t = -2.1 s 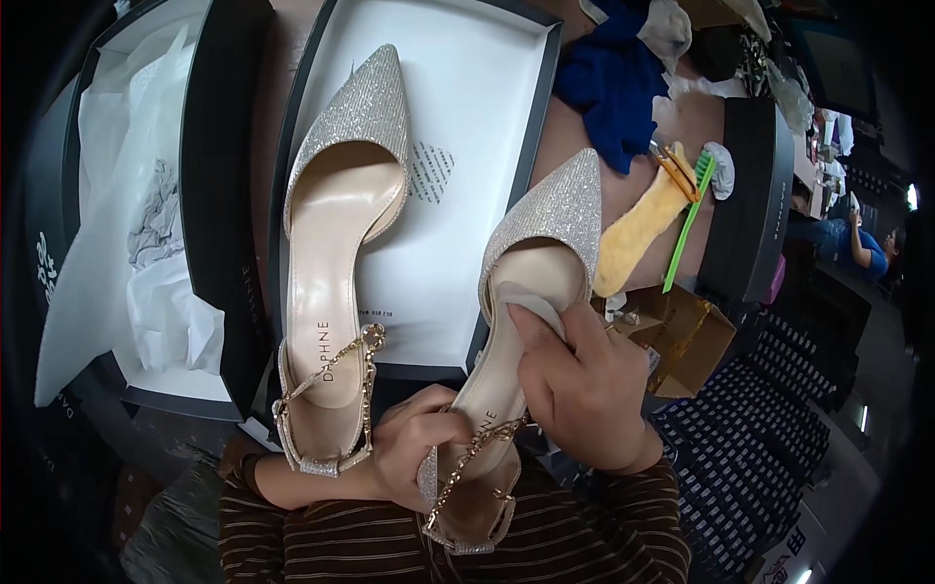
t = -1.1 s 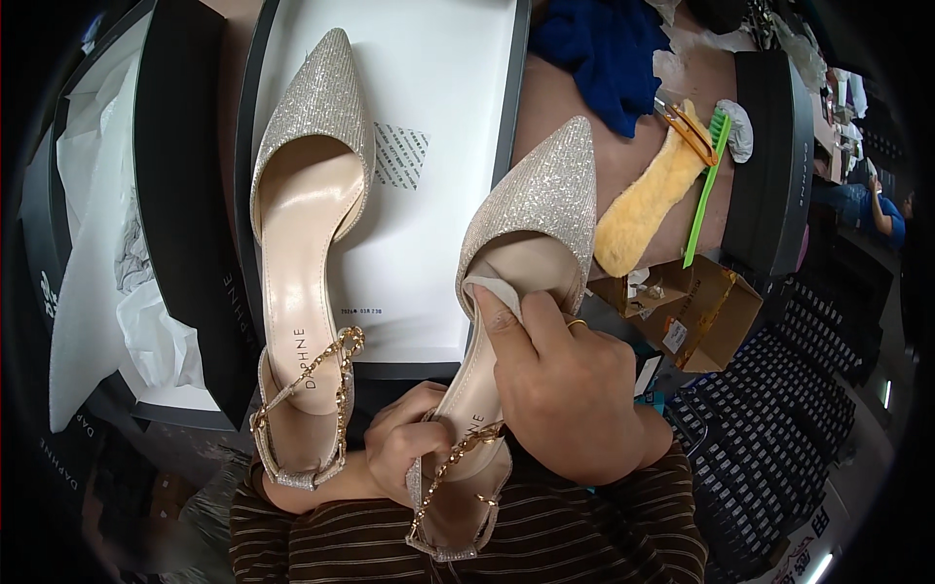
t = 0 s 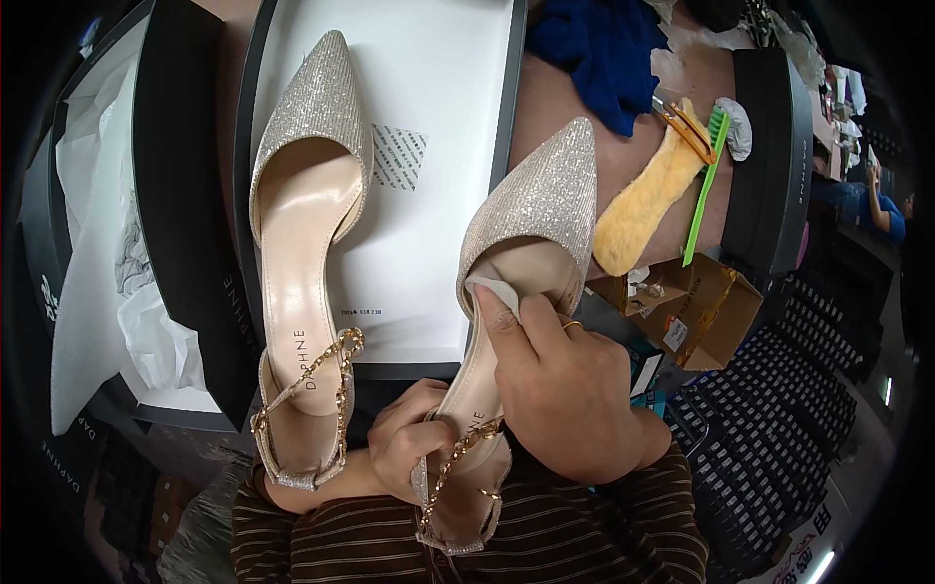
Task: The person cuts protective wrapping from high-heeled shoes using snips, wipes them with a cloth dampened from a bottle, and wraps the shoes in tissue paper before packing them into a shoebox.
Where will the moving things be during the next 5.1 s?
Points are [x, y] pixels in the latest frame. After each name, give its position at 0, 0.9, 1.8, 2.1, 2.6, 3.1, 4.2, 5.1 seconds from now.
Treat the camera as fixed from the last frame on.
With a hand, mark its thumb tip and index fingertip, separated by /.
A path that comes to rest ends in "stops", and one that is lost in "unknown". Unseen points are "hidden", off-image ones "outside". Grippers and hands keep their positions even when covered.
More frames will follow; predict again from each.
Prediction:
glittery silver high-heeled shoe: [485, 350] [483, 350] [500, 334] [513, 330] [561, 321] [543, 361] [529, 357] [521, 356]
white wiping cloth: [497, 292] [492, 297] [712, 272] [627, 263] [603, 381] [635, 388] [621, 388] hidden
left hand: [489, 441]/[455, 437] [497, 436]/[455, 435] [482, 489]/[445, 440] [478, 487]/[451, 438] [456, 446]/[432, 301] [511, 317]/[541, 314] [487, 328]/[520, 309] [480, 329]/[513, 300]
right hand: [516, 348]/[490, 288] [515, 345]/[490, 288] [602, 351]/[643, 254] [549, 340]/[622, 213] [601, 305]/[619, 256] [580, 358]/[605, 300] [565, 359]/[596, 298] unknown

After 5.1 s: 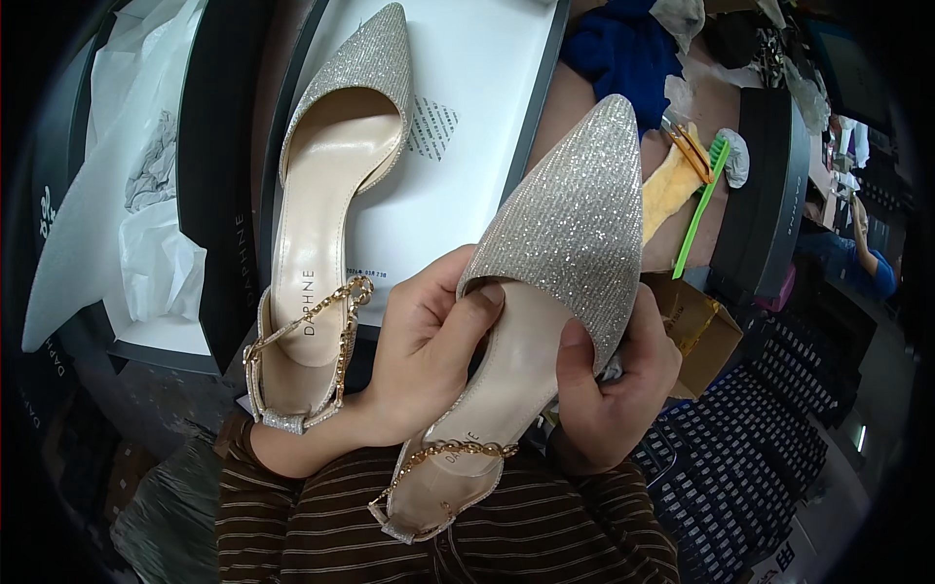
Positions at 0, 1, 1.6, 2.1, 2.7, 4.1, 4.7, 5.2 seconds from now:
glittery silver high-heeled shoe: [526, 328] [525, 328] [528, 320] [468, 251] [481, 236] [497, 202] [504, 137] [511, 195]
white wiping cloth: hidden hidden hidden [692, 156] [473, 202] [479, 180] [625, 230] [492, 203]
left hand: [490, 297]/[524, 274] [490, 295]/[520, 285] [503, 325]/[525, 281] [468, 326]/[461, 235] [488, 287]/[452, 197] [493, 285]/[466, 207] [504, 288]/[476, 202] [502, 282]/[474, 203]

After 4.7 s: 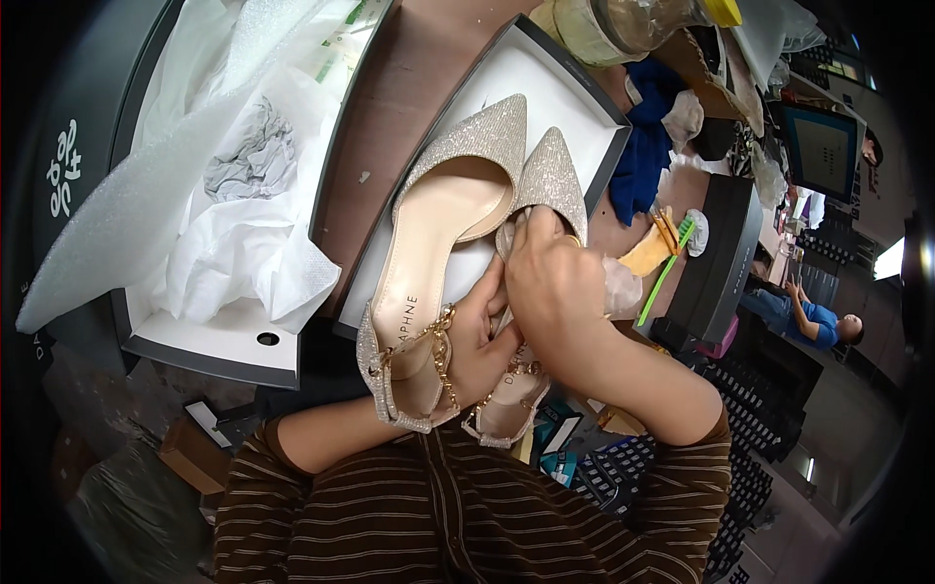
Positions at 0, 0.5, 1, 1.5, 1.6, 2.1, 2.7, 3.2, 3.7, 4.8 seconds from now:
glittery silver high-heeled shoe: [538, 204] [534, 251] [535, 249] [536, 259] [536, 257] [536, 251] [533, 243] [532, 249] [561, 312] [538, 299]
white wiping cloth: [619, 286] [521, 256] [525, 248] [528, 249] [527, 247] [526, 251] [524, 232] [526, 244] [669, 344] hidden
left hand: [525, 323]/[504, 252] [520, 319]/[500, 252] [521, 317]/[502, 258] [525, 323]/[500, 260] [526, 325]/[501, 262] [529, 321]/[503, 256] [521, 317]/[498, 255] [524, 313]/[499, 249] [534, 363]/[517, 274] [507, 356]/[501, 270]
right hand: [543, 262]/[544, 238] [536, 282]/[528, 237] [544, 289]/[533, 242] [545, 288]/[532, 242] [545, 291]/[530, 246] [538, 293]/[524, 248] [533, 283]/[521, 237] [533, 280]/[527, 242] [666, 335]/[639, 289] outside

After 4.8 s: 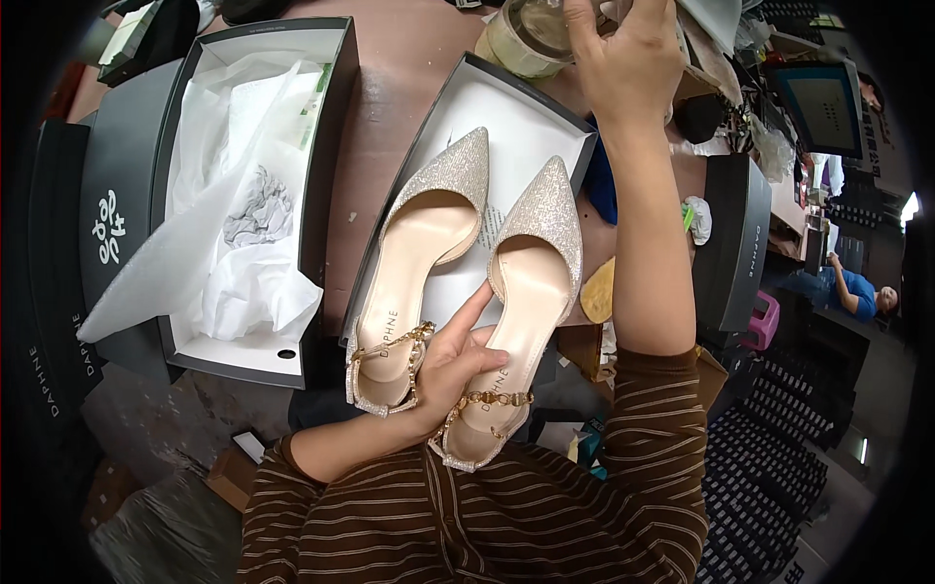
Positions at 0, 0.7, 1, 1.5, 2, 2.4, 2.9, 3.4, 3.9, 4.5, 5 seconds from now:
glittery silver high-heeled shoe: [526, 310] [531, 322] [527, 324] [513, 318] [501, 312] [480, 284] [514, 275] [522, 280] [393, 323] [350, 430] [318, 377]
white wiping cloth: hidden [712, 95] [689, 66] [655, 165] [617, 248] [594, 276] [601, 298] [595, 333] [625, 419] [519, 418] [502, 404]
clear bottle with yellow cap: [538, 32] [738, 38] [716, 47] [632, 25] [555, 17] stops
right hand: outside [779, 41]/[780, 49] outside outside [619, 256]/[618, 230] [591, 286]/[589, 255] [601, 303]/[596, 279] [613, 311]/[604, 303] [512, 509]/[508, 499] [410, 536]/[410, 531] [393, 519]/[396, 513]

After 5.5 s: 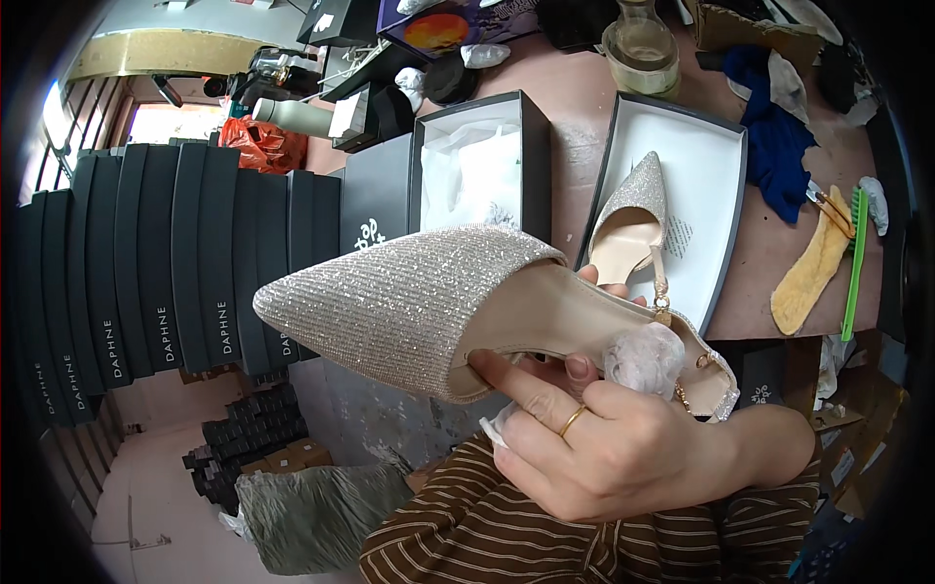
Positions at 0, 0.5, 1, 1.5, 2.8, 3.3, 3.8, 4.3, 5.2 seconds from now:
glittery silver high-heeled shoe: [504, 314] [583, 309] [628, 386] [587, 267] [717, 332] [799, 285] [782, 231] [794, 235] hidden
white wiping cloth: [643, 359] [559, 302] [592, 321] [565, 477] [803, 344] [844, 449] [824, 474] [815, 474] [787, 418]
shoebox lid with white interior: [669, 219] [669, 219] [669, 219] [669, 219] [669, 219] [669, 219] [669, 219] [669, 219] [663, 240]
left hand: [517, 380]/[498, 361] [731, 269]/[725, 281] [877, 279]/[863, 297] [606, 313]/[587, 259] [684, 401]/[729, 313] [784, 275]/[795, 248] [770, 202]/[784, 197] [781, 203]/[787, 179] [658, 385]/[666, 369]
right hand: [533, 415]/[543, 432] [466, 418]/[465, 366] [529, 363]/[537, 352] [589, 449]/[592, 440] [784, 351]/[788, 327] [836, 426]/[843, 409] [815, 441]/[820, 429] [806, 442]/[810, 429] [797, 365]/[797, 323]

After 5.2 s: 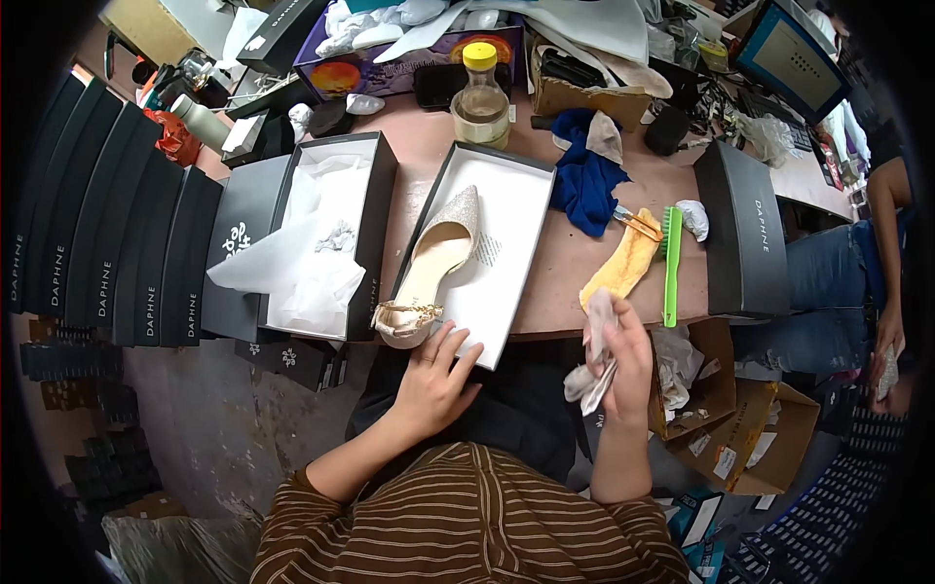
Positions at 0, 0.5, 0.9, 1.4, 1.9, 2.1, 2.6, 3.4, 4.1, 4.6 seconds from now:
glittery silver high-heeled shoe: [432, 266] [432, 266] [432, 266] [432, 266] [453, 260] [463, 246] [439, 243] [464, 248] [477, 263] [470, 252]
white wiping cloth: [596, 350] [548, 148] [526, 194] [518, 191] stops
shoebox lid with white interior: [475, 255] [490, 244] stops
crumpled grey paper wad: [336, 237] [336, 237] [336, 237] [336, 237] [336, 237] [334, 237] [330, 238] [517, 236] [471, 240] [469, 227]
left hand: [478, 373]/[482, 354] [508, 368]/[516, 350] [363, 325]/[334, 292] [348, 247]/[349, 216] [316, 245]/[310, 211] [365, 276]/[348, 219] [337, 250]/[333, 231] [502, 345]/[478, 285] [513, 341]/[503, 303] [499, 349]/[483, 290]
right hand: [606, 329]/[600, 298] [541, 164]/[556, 143] [538, 236]/[549, 203] [514, 301]/[529, 256] [453, 348]/[460, 301] [479, 355]/[471, 299] [437, 250]/[445, 208] [509, 246]/[535, 225] [475, 252]/[482, 230] [490, 260]/[503, 205]

